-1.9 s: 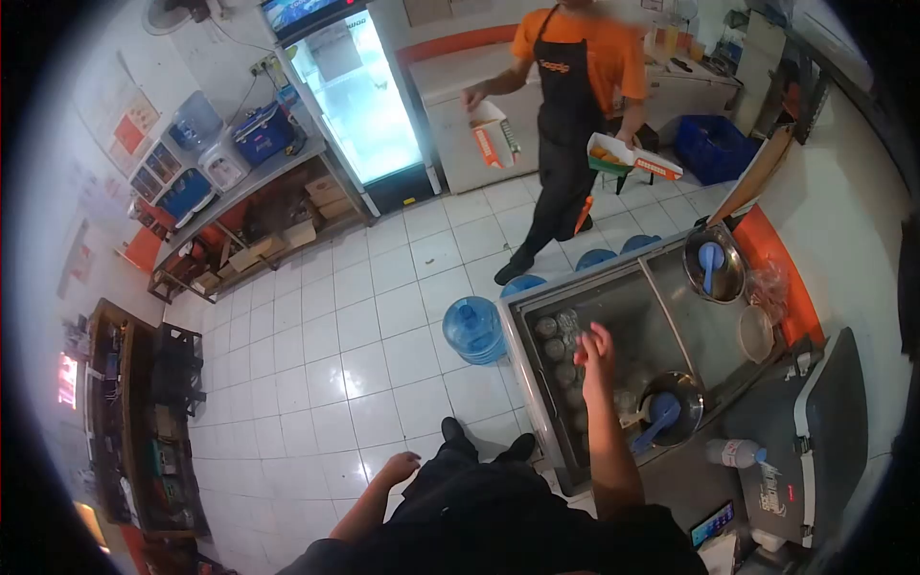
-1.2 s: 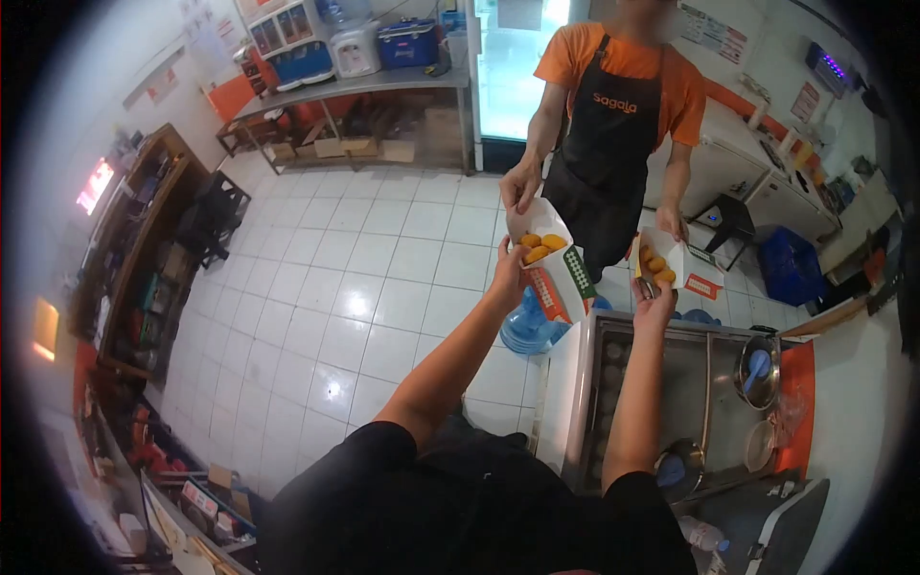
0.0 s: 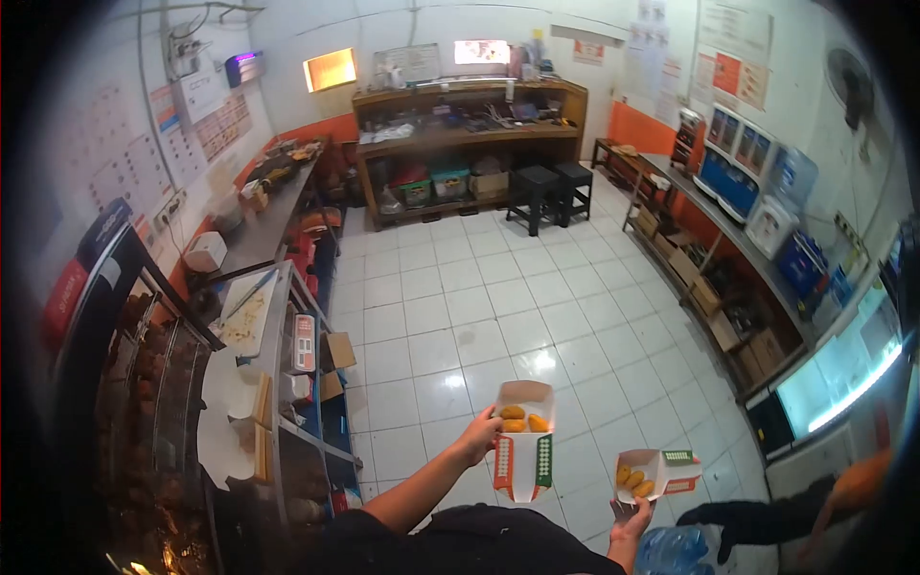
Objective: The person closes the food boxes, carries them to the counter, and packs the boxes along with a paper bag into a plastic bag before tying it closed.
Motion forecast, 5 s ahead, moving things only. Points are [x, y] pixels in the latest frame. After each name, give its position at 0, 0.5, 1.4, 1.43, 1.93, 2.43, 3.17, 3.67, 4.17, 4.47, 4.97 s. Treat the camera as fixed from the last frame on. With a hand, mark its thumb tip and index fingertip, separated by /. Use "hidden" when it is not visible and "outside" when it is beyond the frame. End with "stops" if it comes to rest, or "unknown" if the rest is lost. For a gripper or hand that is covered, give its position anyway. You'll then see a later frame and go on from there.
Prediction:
white printed nugget box: [523, 436] [428, 306] [311, 214] [309, 212] [290, 202] [278, 206] stops
white printed nugget box: [654, 474] [563, 305] [365, 175] [362, 174] [315, 173] [279, 192] stops
orange and green sauce sachet: hidden hidden hidden hidden hidden hidden hidden [275, 169] [275, 162] [279, 154] [276, 200]
orange and green sauce sachet: hidden hidden hidden hidden hidden hidden hidden [276, 166] [276, 159] [279, 151] [282, 196]
left hand: [505, 427]/[512, 406] [415, 318]/[418, 310] [304, 228]/[302, 228] [302, 225]/[300, 225] [283, 211]/[283, 213] [271, 212]/[267, 217] [297, 188]/[293, 189] [314, 188]/[313, 195] [296, 178]/[296, 182] [282, 151]/[278, 156] [274, 191]/[274, 194]
right hand: [640, 500]/[652, 486] [562, 330]/[571, 319] [372, 186]/[375, 185] [369, 185]/[372, 184] [321, 178]/[322, 178] [285, 189]/[285, 194] [276, 162]/[274, 163] [274, 162]/[273, 163] [270, 156]/[270, 156] [275, 148]/[274, 149] [280, 188]/[279, 191]

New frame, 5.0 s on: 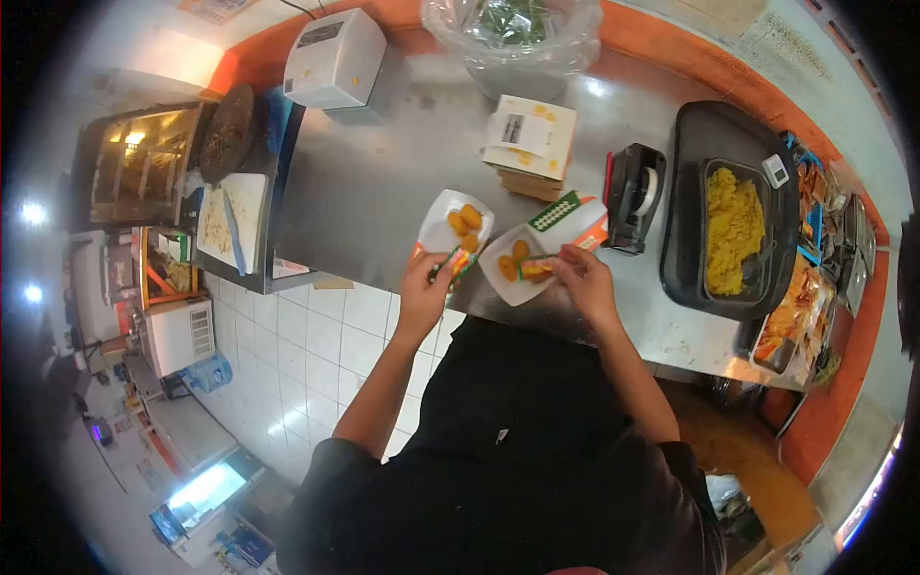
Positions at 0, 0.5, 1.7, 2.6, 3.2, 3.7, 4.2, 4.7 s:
white printed nugget box: [451, 236] [439, 253] [416, 255] [452, 269] [431, 279] [421, 311] [462, 299] [621, 313]
orange and green sauce sachet: [454, 262] [436, 211] hidden hidden hidden hidden hidden hidden
orange and green sauce sachet: [535, 267] [513, 261] stops
left hand: [456, 266]/[460, 261] [412, 271]/[406, 243] [395, 252]/[390, 241] [432, 230]/[437, 233] [427, 226]/[442, 231] [439, 274]/[449, 281] [499, 273]/[500, 272] [572, 281]/[583, 246]
right hand: [562, 266]/[566, 258] [456, 293]/[436, 284] [423, 238]/[425, 218] [649, 224]/[666, 226] [612, 276]/[614, 279] [447, 316]/[474, 312] [492, 296]/[514, 277] [614, 336]/[621, 334]

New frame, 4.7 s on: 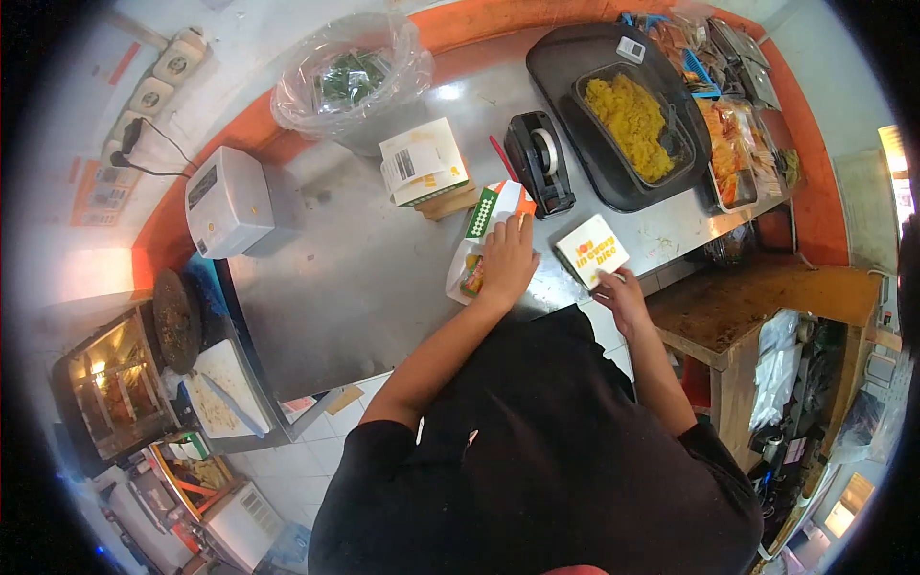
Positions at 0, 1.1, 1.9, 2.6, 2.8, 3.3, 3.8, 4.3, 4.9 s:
white printed nugget box: [487, 237] [411, 316] [422, 304] [467, 312] [470, 312] [458, 312] [444, 354] [476, 325] [600, 241]
orange and green sauce sachet: [474, 279] [403, 303] hidden hidden hidden hidden hidden hidden hidden
left hand: [533, 255]/[522, 221] [417, 350]/[399, 345] [390, 301]/[390, 293] [437, 287]/[442, 287] [437, 288]/[443, 289] [438, 276]/[450, 278] [442, 318]/[453, 317] [494, 293]/[496, 290] [583, 260]/[571, 243]
right hand: [599, 274]/[604, 269] [442, 337]/[431, 319] [420, 287]/[414, 272] [560, 181]/[573, 175] [566, 174]/[576, 171] [567, 210]/[575, 214] [464, 337]/[480, 327] [512, 299]/[517, 284] [621, 249]/[622, 231]

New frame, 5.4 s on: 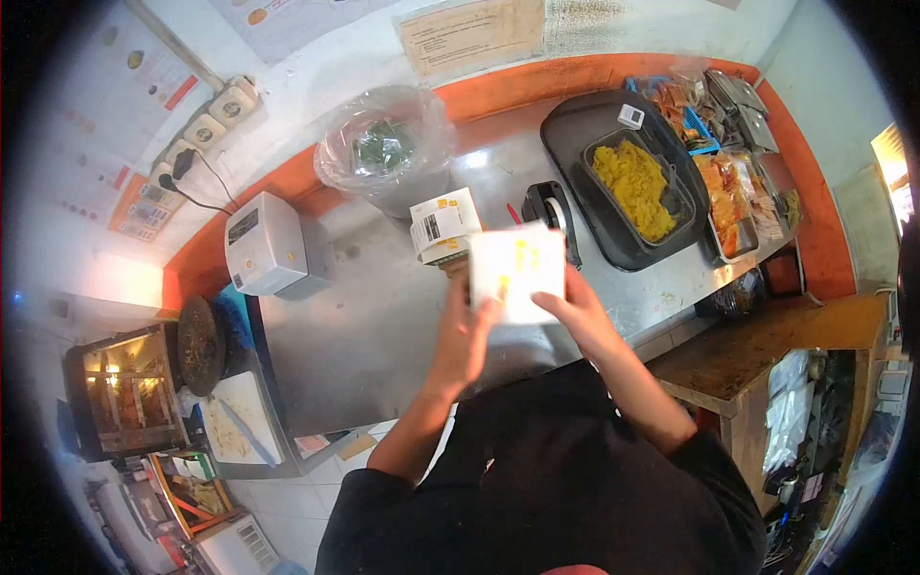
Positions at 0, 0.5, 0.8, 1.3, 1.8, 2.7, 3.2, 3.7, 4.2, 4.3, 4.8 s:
white printed nugget box: [517, 283] [447, 242] [444, 234] [460, 271] [654, 405] [768, 452] [777, 454] [759, 507] [737, 501] stops
white printed nugget box: [516, 272] [437, 204] [433, 196] [465, 229] [695, 392] [794, 451] [806, 453] [786, 505] [763, 506] stops
white food box with label: [443, 224] [443, 224] [452, 250] [466, 285] [632, 379] [768, 457] [784, 462] hidden hidden hidden hidden
brown paper bag: [454, 266] [454, 266] [464, 266] [480, 290] [633, 381] [762, 458] [774, 453] stops
left hand: [493, 298]/[484, 272] [390, 212]/[409, 214] [404, 214]/[432, 208] [426, 250]/[444, 239] [674, 372]/[679, 368] [791, 421]/[782, 425] [797, 432]/[791, 435] [786, 504]/[790, 485] [796, 438]/[798, 426] [790, 437]/[793, 423] [790, 454]/[795, 443]
right hand: [536, 294]/[536, 266] [471, 188]/[463, 203] [469, 183]/[435, 202] [514, 221]/[476, 221] [728, 408]/[704, 381] [808, 471]/[802, 451] [816, 474]/[811, 455] [785, 515]/[781, 501] [764, 522]/[762, 515] [765, 528]/[762, 522] [754, 527]/[754, 524]

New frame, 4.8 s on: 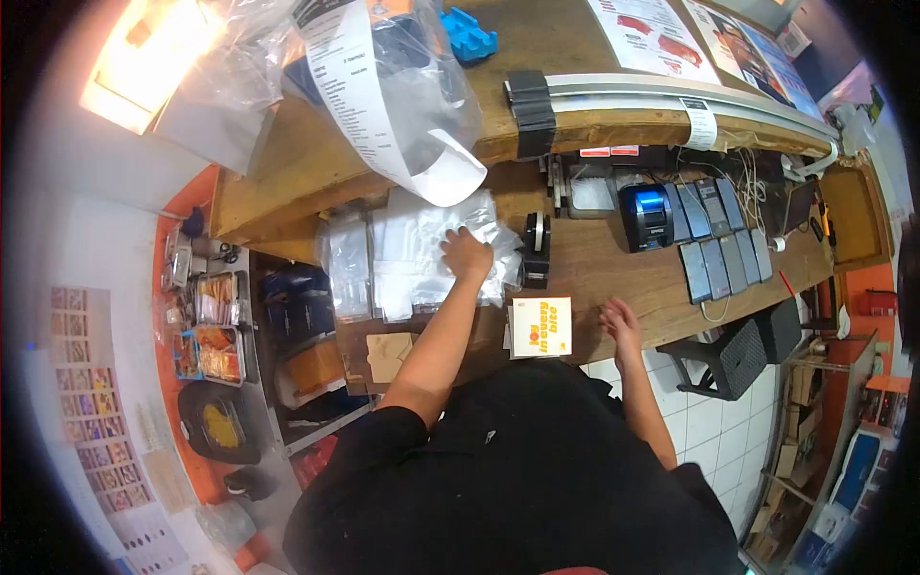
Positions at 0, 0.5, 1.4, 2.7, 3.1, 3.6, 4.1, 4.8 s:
clear plastic bag: [434, 252] [434, 252] [438, 251] [338, 263] [317, 340] [308, 348] [392, 342] [494, 295]
plastic bag of dark boxes with receipt: [381, 83] [381, 83] [381, 83] [385, 78] [386, 74] outside [786, 8] [761, 9]
left hand: [481, 244]/[463, 235] [519, 241]/[515, 226] [430, 250]/[423, 247] [287, 277]/[294, 263] [258, 354]/[268, 321] [249, 373]/[263, 332] [319, 413]/[332, 382] [456, 375]/[431, 323]
right hand: [609, 312]/[614, 297] [544, 285]/[551, 235] [614, 307]/[621, 292] outside [360, 15]/[336, 8] unknown

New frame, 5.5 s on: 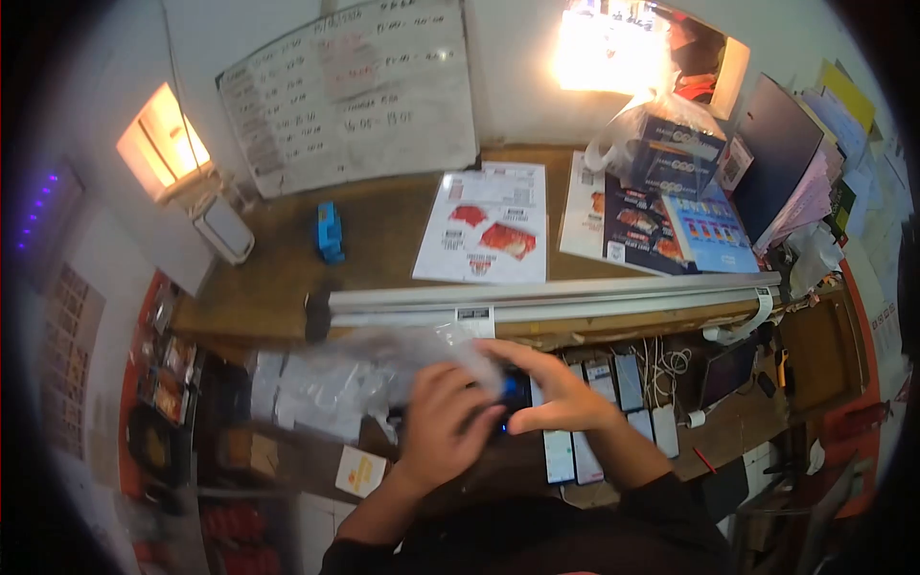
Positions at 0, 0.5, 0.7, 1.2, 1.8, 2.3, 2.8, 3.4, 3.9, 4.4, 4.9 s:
clear plastic bag: [410, 362] [554, 428] [542, 423] [514, 434] [468, 458] [483, 452] [455, 444] [473, 459] [468, 460] [298, 541] [334, 512]
left hand: [487, 415]/[479, 404] [508, 435]/[502, 399] [484, 431]/[486, 399] [468, 421]/[475, 419] [477, 451]/[468, 456] [454, 464]/[442, 464] [394, 440]/[387, 447] [428, 459]/[428, 444] [394, 471]/[393, 468] [262, 544]/[253, 525] [340, 472]/[341, 465]
right hand: [512, 384]/[499, 338] [620, 417]/[597, 416] [643, 418]/[626, 416] [692, 271]/[698, 245] [510, 439]/[513, 439] [524, 436]/[532, 423] [527, 426]/[533, 421] [528, 430]/[537, 426] [553, 456]/[556, 441] [429, 474]/[428, 466] [375, 468]/[381, 461]

